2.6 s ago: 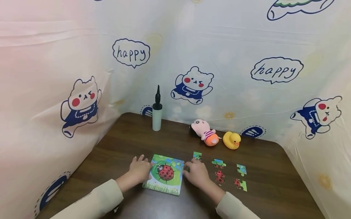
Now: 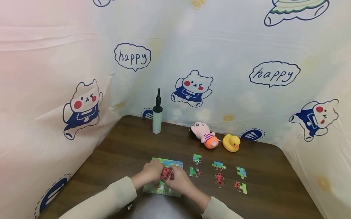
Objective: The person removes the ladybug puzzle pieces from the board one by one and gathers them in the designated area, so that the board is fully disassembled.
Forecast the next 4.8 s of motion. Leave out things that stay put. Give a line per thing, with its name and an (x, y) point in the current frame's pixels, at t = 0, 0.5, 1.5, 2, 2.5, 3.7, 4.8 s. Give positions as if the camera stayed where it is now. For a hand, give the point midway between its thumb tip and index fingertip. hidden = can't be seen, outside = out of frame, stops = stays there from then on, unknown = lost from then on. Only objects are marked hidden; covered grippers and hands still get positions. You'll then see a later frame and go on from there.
light green corner puzzle piece: (174, 190) (173, 188) (175, 189) (193, 188) (211, 186) (244, 205) (244, 206)
left hand: (155, 181) (155, 184) (157, 181) (157, 183) (159, 185) (155, 188) (149, 196)
right hand: (161, 177) (161, 179) (168, 182) (166, 183) (204, 181) (237, 197) (159, 191)

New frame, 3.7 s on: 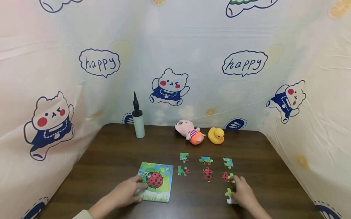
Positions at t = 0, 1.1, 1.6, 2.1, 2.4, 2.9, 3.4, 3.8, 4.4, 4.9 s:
green and white edge puzzle piece: (151, 195) (151, 195) (151, 195) (151, 195) (151, 195) (151, 195) (151, 195) (183, 185) (206, 191) (205, 192)
left hand: (140, 194) (134, 204) (136, 195) (138, 195) (137, 193) (135, 186) stops
right hand: (224, 189) (145, 196) (146, 198) (148, 196) (149, 196) (148, 195) (148, 195) (181, 183) (205, 189) (184, 186)

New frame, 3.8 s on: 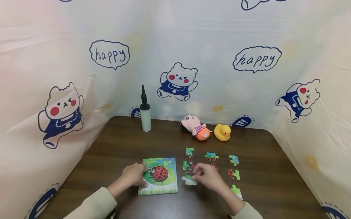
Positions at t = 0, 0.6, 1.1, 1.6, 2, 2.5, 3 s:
green and white edge puzzle piece: (190, 180) (212, 187) stops
left hand: (142, 178) (142, 178) (141, 178) (135, 181) (135, 181) (134, 179) unknown
right hand: (188, 178) (210, 185) (190, 181) (162, 180) (142, 182) (140, 186) unknown

